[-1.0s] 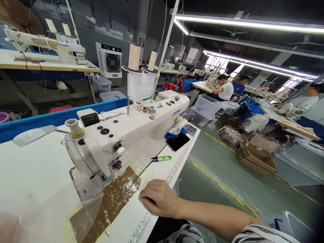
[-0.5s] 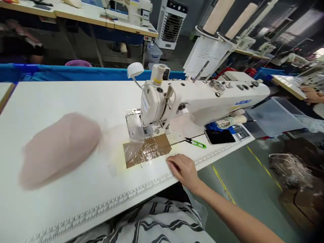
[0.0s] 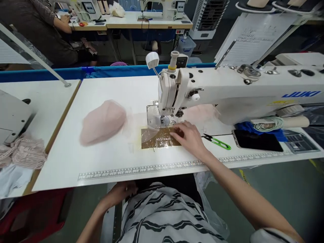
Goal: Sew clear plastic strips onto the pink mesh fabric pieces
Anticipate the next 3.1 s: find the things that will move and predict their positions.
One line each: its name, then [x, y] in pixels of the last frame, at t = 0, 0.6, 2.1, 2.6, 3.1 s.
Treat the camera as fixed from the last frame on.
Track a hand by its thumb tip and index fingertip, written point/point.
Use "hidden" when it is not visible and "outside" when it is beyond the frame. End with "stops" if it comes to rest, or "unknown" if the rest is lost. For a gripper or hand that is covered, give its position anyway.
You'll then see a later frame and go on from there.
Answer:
sheer mesh piece with clear plastic strip: [153, 128] [156, 125] stops
left hand: [139, 195]/[135, 198] [157, 135]/[161, 131] [158, 132]/[157, 125] stops
right hand: [171, 132]/[173, 131] [166, 124]/[166, 126] [167, 117]/[169, 121] [166, 116]/[168, 120] unknown

